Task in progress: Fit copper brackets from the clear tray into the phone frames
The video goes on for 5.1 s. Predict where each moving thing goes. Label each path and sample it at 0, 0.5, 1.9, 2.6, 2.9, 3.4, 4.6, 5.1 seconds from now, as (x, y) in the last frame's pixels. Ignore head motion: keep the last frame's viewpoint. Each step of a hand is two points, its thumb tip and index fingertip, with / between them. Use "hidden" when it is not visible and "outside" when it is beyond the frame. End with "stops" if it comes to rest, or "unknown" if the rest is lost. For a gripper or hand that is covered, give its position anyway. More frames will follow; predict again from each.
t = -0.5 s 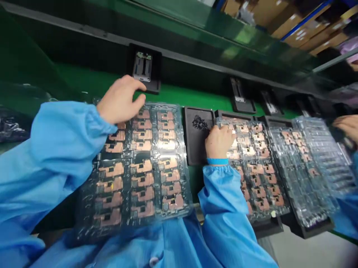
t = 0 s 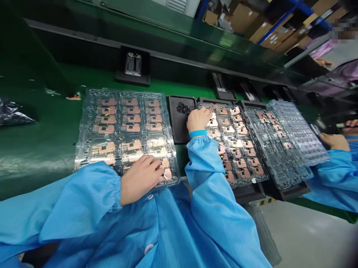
copper bracket: hidden (139, 137) (139, 146) (139, 138) (138, 135) (138, 136) (143, 129) (183, 109)
left hand: (161, 176)/(159, 175) (139, 125)/(142, 134) (146, 140)/(145, 145) (145, 137)/(147, 135) (143, 136)/(144, 129) (142, 140)/(145, 130) (142, 121)/(141, 125) (169, 89)/(162, 96)
right hand: (196, 113)/(196, 113) (159, 119)/(160, 127) (149, 140)/(148, 142) (151, 134)/(152, 137) (148, 133)/(150, 137) (147, 135)/(147, 138) (150, 127)/(150, 126) (187, 107)/(183, 104)

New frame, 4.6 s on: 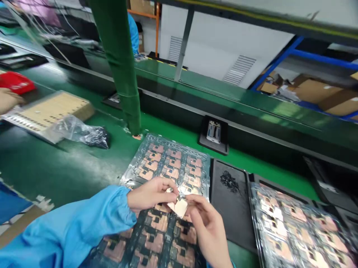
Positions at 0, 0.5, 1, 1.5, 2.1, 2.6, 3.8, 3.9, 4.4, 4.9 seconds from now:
black tray with phone frame: (119, 100) (119, 100) (150, 100) (150, 108) (164, 116) (182, 148) (165, 232) stops
copper bracket: (178, 204) (231, 198) (245, 211) (242, 224) (225, 208) (245, 210) (170, 204) (169, 202) stops
left hand: (182, 198)/(177, 195) (219, 169)/(208, 170) (184, 116)/(182, 124) (172, 123)/(169, 119) (167, 133)/(167, 127) (174, 184)/(172, 184) (164, 254)/(169, 255) stops
right hand: (187, 206)/(185, 200) (238, 200)/(232, 191) (261, 213)/(235, 203) (259, 224)/(229, 216) (237, 209)/(223, 198) (260, 217)/(244, 201) (168, 209)/(163, 199) stops

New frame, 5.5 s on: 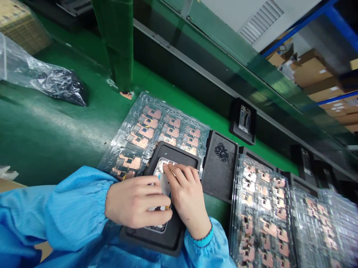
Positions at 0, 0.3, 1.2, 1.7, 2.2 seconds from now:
black tray with phone frame: (163, 196) (163, 201) (163, 199) (166, 196) (187, 104)
left hand: (165, 211)/(168, 213) (166, 178)/(173, 172) (150, 179)/(145, 172) (160, 178)/(153, 160) (191, 90)/(185, 82)
right hand: (167, 178)/(162, 165) (182, 183)/(172, 169) (186, 194)/(190, 176) (200, 196)/(201, 186) (208, 203)/(204, 200)

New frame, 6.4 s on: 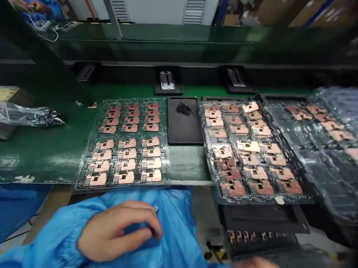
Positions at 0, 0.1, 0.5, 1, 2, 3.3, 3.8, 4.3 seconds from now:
copper bracket: (114, 107) (114, 107) (114, 107) (114, 107) (109, 107) (118, 141) (117, 143) (117, 137)
left hand: (155, 227)/(164, 236) (125, 194)/(136, 197) (111, 130)/(119, 129) (117, 126)/(123, 127) (111, 103)/(114, 103) (123, 129)/(131, 124) (124, 130)/(132, 124) (122, 124)/(128, 121)

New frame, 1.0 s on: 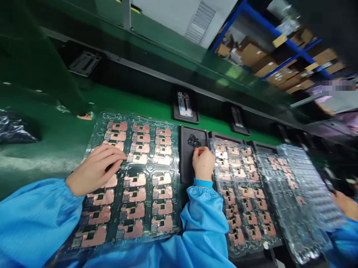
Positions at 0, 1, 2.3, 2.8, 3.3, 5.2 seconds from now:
black tray with phone frame: (82, 61) (82, 61) (82, 61) (82, 61) (82, 61) (109, 208)
copper bracket: (117, 127) (105, 125) (127, 191) (126, 193) (128, 187) (203, 153)
left hand: (122, 162)/(127, 160) (112, 124)/(115, 121) (134, 173)/(145, 166) (135, 174)/(146, 166) (134, 167)/(143, 162) (140, 215)/(138, 219)
right hand: (198, 149)/(197, 151) (177, 155)/(171, 160) (132, 188)/(140, 179) (132, 191)/(140, 185) (135, 185)/(142, 181) (195, 150)/(185, 142)

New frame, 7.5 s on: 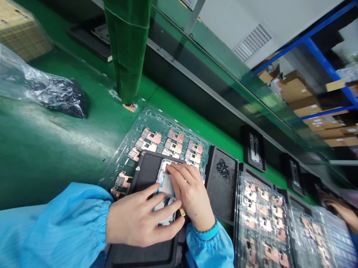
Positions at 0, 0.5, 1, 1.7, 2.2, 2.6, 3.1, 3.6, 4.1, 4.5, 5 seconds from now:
black tray with phone frame: (148, 211) (149, 224) (188, 244) (198, 119) (209, 113) (229, 122) stops
copper bracket: (152, 136) (152, 136) (152, 136) (152, 136) (152, 136) (151, 135) (151, 135) (160, 162) (168, 186) (168, 187) (166, 195)
left hand: (168, 223)/(184, 219) (165, 206)/(177, 194) (134, 191)/(127, 184) (186, 94)/(180, 93) (179, 98)/(175, 99) (189, 122)/(187, 116) (151, 133)/(151, 127) (166, 157)/(168, 147) (172, 182)/(177, 173) (171, 184)/(179, 174) (171, 186)/(177, 170)
right hand: (171, 176)/(165, 166) (190, 182)/(174, 167) (225, 190)/(223, 183) (223, 177)/(219, 176) (231, 178)/(228, 179) (222, 178)/(216, 175) (215, 179)/(214, 173) (201, 185)/(204, 184) (185, 186)/(190, 188) (183, 186)/(187, 189) (185, 193)/(190, 193)

